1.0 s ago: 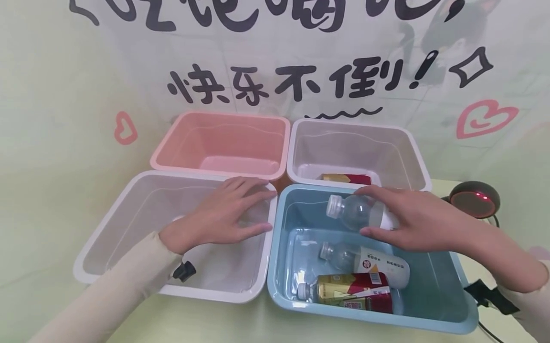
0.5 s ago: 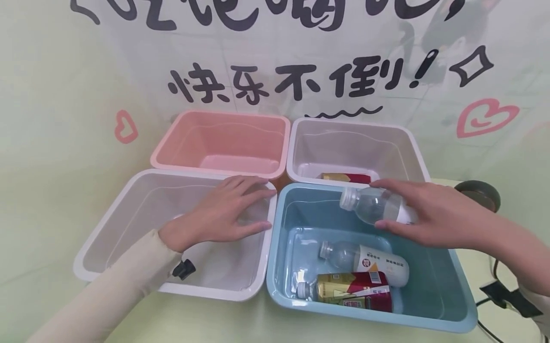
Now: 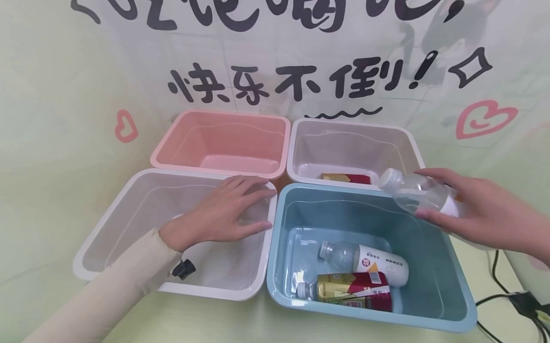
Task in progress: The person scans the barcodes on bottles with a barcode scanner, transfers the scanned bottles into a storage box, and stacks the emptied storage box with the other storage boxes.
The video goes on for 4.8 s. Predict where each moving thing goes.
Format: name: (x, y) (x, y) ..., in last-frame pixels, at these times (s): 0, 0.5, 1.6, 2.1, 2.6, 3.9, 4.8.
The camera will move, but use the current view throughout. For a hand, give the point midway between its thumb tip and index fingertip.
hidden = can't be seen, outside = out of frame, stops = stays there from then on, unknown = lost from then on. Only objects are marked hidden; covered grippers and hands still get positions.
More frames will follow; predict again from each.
clear bottle with white and orange label: (423, 195) (465, 198) (486, 207) (488, 210) hidden (486, 210) (489, 207)
right hand: (409, 196) (446, 182) (479, 190) (489, 193) unknown

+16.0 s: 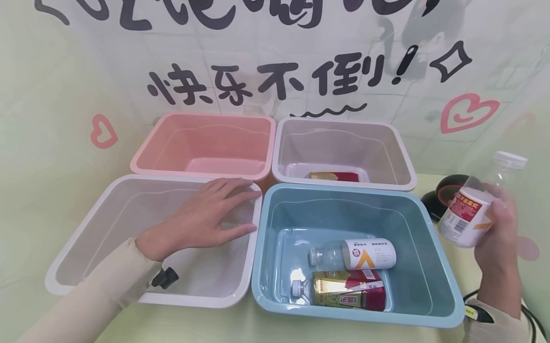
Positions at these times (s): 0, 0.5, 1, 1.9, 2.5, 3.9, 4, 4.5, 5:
right hand: (474, 193) (473, 193) (469, 192) (475, 190) (480, 194) (468, 196) (467, 196) (465, 198) (465, 201)

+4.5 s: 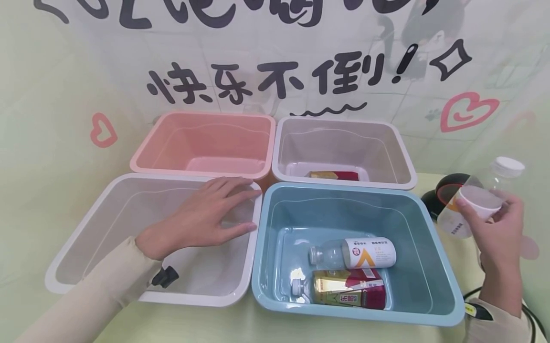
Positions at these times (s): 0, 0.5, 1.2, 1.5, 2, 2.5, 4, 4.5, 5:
clear bottle with white and orange label: (478, 200) (478, 202) (473, 203) (470, 201) (459, 200) (453, 193) (358, 118) (326, 114) (289, 113)
right hand: (465, 197) (465, 199) (462, 200) (460, 197) (449, 196) (443, 188) (352, 119) (325, 115) (283, 114)

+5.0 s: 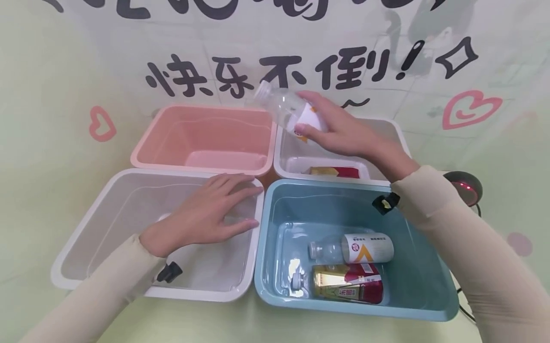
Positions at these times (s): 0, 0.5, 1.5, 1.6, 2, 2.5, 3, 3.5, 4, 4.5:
clear bottle with white and orange label: (292, 111) (265, 113) (217, 117) (217, 123) (218, 146) (236, 167) stops
right hand: (287, 111) (260, 114) (217, 120) (217, 123) (219, 127) (241, 145) (275, 169) (305, 187) (316, 219) (317, 231)

